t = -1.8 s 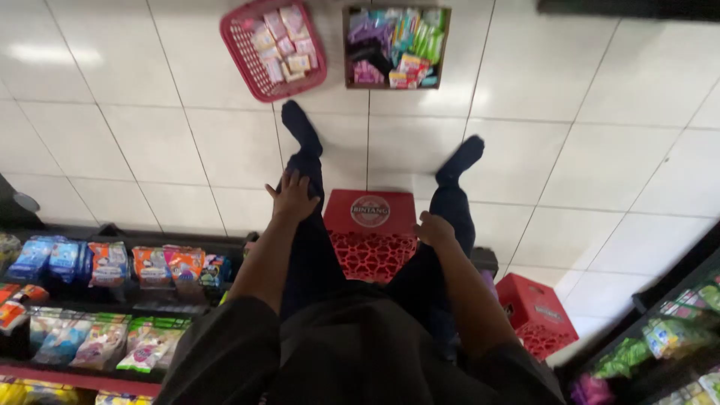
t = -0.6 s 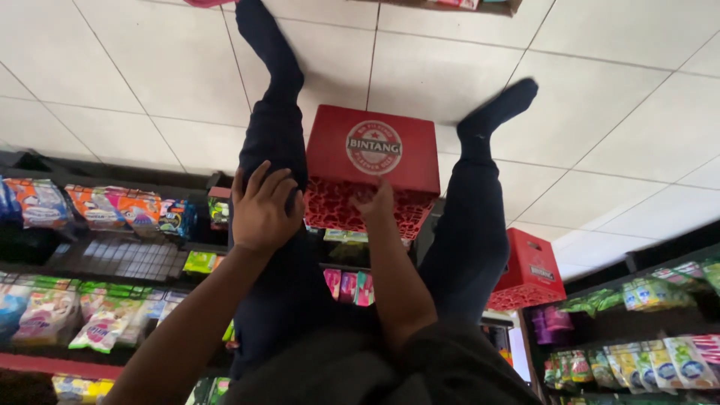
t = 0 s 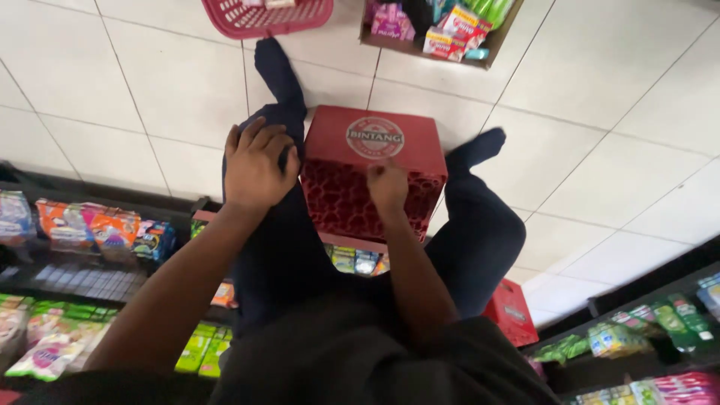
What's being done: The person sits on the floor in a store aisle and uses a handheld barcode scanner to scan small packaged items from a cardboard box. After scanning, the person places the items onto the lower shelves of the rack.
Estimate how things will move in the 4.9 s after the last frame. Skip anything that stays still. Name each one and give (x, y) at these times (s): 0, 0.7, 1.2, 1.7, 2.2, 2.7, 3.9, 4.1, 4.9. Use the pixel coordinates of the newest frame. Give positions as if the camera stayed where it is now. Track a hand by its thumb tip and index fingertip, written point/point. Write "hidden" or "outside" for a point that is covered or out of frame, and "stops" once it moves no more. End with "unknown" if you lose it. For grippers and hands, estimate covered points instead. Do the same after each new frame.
red Bintang plastic crate: (375, 171) (392, 164) hidden hidden hidden hidden (376, 201) stops
pink plastic basket of soaps: (268, 13) (268, 13) (268, 13) (268, 13) (268, 13) (268, 13) outside outside outside
left hand: (293, 152)/(289, 145) (255, 121)/(249, 119) (236, 104)/(234, 98) (234, 133)/(228, 124) (227, 144)/(222, 132) (224, 139)/(220, 127) (321, 35)/(302, 16) (321, 23)/(318, 15) (365, 46)/(357, 14)
right hand: (367, 167)/(379, 159) (380, 174)/(383, 170) (384, 175)/(377, 162) (385, 163)/(379, 154) (395, 163)/(387, 149) (387, 158)/(380, 148) (480, 120)/(504, 114) (463, 129)/(484, 118) (470, 128)/(486, 117)

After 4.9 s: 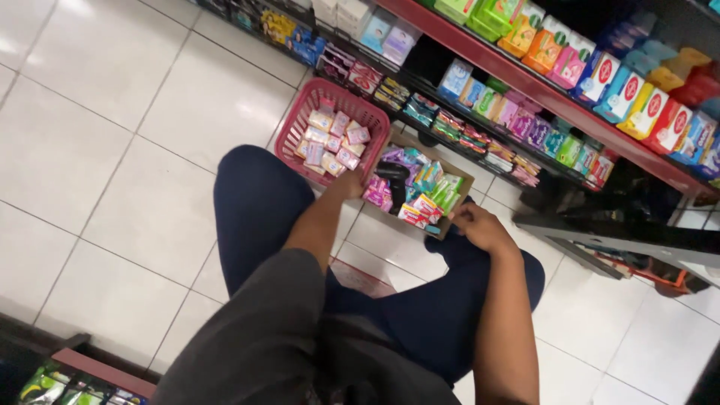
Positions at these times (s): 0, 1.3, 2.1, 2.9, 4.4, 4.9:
black handheld barcode scanner: (394, 180) (394, 180) (397, 187) (469, 180) (435, 184) (434, 186)
red and white Nuvo soap bar: (413, 216) (413, 216) (413, 216) (413, 216) (388, 135) (395, 134)
left hand: (361, 187)/(360, 170) (373, 171)/(366, 160) (386, 202)/(393, 169) (432, 196)/(443, 162) (380, 108)/(396, 124) (386, 109)/(399, 125)
right hand: (449, 217)/(455, 218) (452, 219)/(459, 219) (453, 216)/(459, 219) (455, 205)/(467, 197) (432, 207)/(439, 180) (430, 212)/(434, 185)

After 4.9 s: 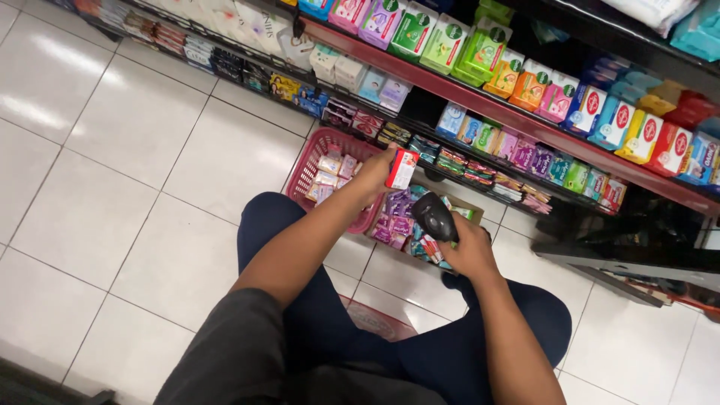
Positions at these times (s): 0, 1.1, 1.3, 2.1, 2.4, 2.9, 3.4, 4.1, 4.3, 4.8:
black handheld barcode scanner: (435, 218) (436, 220) (438, 228) (450, 207) (446, 205) (434, 241) (439, 215) (430, 209) stops
red and white Nuvo soap bar: (402, 169) (407, 177) (406, 175) (411, 170) (414, 171) (440, 208) (469, 196) (619, 203) stops
left hand: (393, 145)/(407, 158) (405, 160)/(419, 168) (417, 171)/(416, 164) (407, 149)/(422, 161) (415, 157)/(422, 159) (435, 232)/(453, 194) (434, 220)/(426, 192) (428, 214)/(411, 189) stops
right hand: (440, 241)/(443, 215) (441, 240)/(445, 213) (438, 245)/(452, 213) (449, 226)/(460, 203) (445, 225)/(457, 204) (442, 214)/(448, 202) (469, 208)/(467, 199) (606, 215)/(605, 213) (612, 208)/(607, 216) (611, 205)/(624, 215)

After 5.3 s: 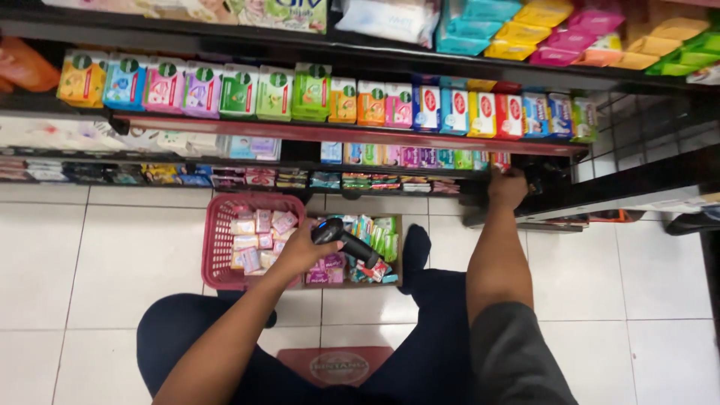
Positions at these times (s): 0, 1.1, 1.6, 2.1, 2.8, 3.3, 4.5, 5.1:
black handheld barcode scanner: (342, 239) (346, 233) (383, 225) (388, 242) (374, 200) (355, 232) (357, 258) (347, 257)
red and white Nuvo soap bar: (499, 162) (496, 152) (483, 163) stops
red and white Nuvo soap bar: (374, 269) (374, 269) (374, 269) (368, 256) (346, 232) (304, 212) (331, 233) (344, 237)
left hand: (340, 246)/(319, 228) (347, 240)/(327, 217) (362, 229)/(361, 207) (365, 266)/(364, 252) (352, 235)/(349, 229) (303, 201)/(308, 191) (325, 230)/(342, 205) (337, 233)/(347, 199)
right hand: (493, 165)/(506, 170) (483, 148)/(490, 161) (395, 253)/(399, 239) (390, 244)/(407, 247) (381, 230)/(387, 197) (374, 249)/(363, 221) (362, 241)/(364, 231) (359, 240)/(360, 231)

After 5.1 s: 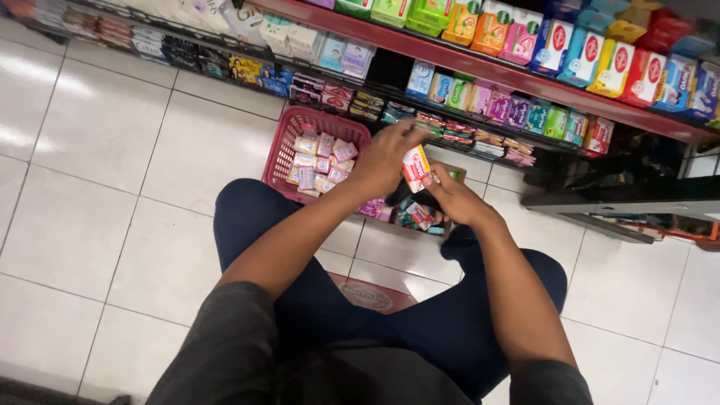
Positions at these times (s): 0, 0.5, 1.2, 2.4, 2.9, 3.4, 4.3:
black handheld barcode scanner: (405, 194) (422, 180) (416, 181) (412, 184) (410, 184) (412, 185) (440, 189)
red and white Nuvo soap bar: (416, 168) (458, 149) (596, 155) (597, 152) (600, 153) (602, 142) (604, 132)
left hand: (403, 166)/(427, 131) (414, 195)/(409, 165) (408, 192)/(400, 163) (404, 196)/(399, 169) (403, 197)/(399, 170) (401, 194)/(404, 166) (402, 216)/(406, 212)
right hand: (425, 179)/(425, 172) (470, 160)/(469, 160) (599, 162)/(600, 170) (583, 156)/(603, 165) (584, 157)/(604, 166) (574, 151)/(631, 158) (457, 209)/(461, 200)

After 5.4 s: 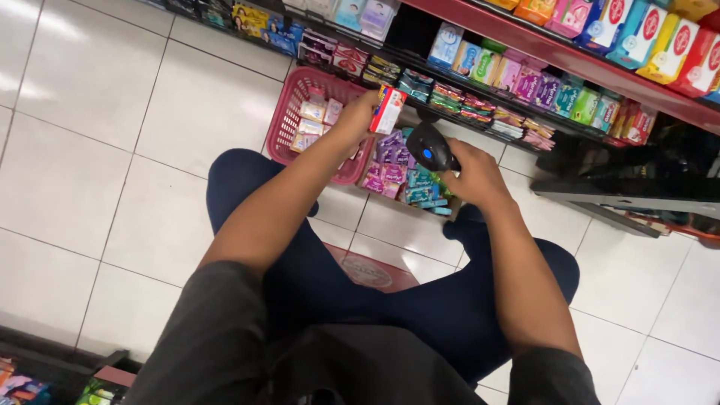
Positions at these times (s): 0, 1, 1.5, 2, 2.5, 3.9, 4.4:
black handheld barcode scanner: (432, 149) (449, 149) (415, 186) (430, 167) (430, 160) (423, 159) (433, 168)
red and white Nuvo soap bar: (387, 110) (408, 108) (427, 153) (464, 138) (643, 149) (633, 138) (643, 125)
left hand: (379, 96)/(395, 100) (412, 117)/(412, 92) (420, 169)/(440, 135) (420, 182)/(419, 155) (420, 174)/(413, 155) (414, 173)/(407, 147) (417, 179)/(431, 149)
right hand: (444, 172)/(446, 141) (443, 161)/(465, 128) (429, 164)/(435, 152) (467, 147)/(476, 144) (634, 162)/(630, 164) (634, 143)/(640, 155) (473, 193)/(482, 160)

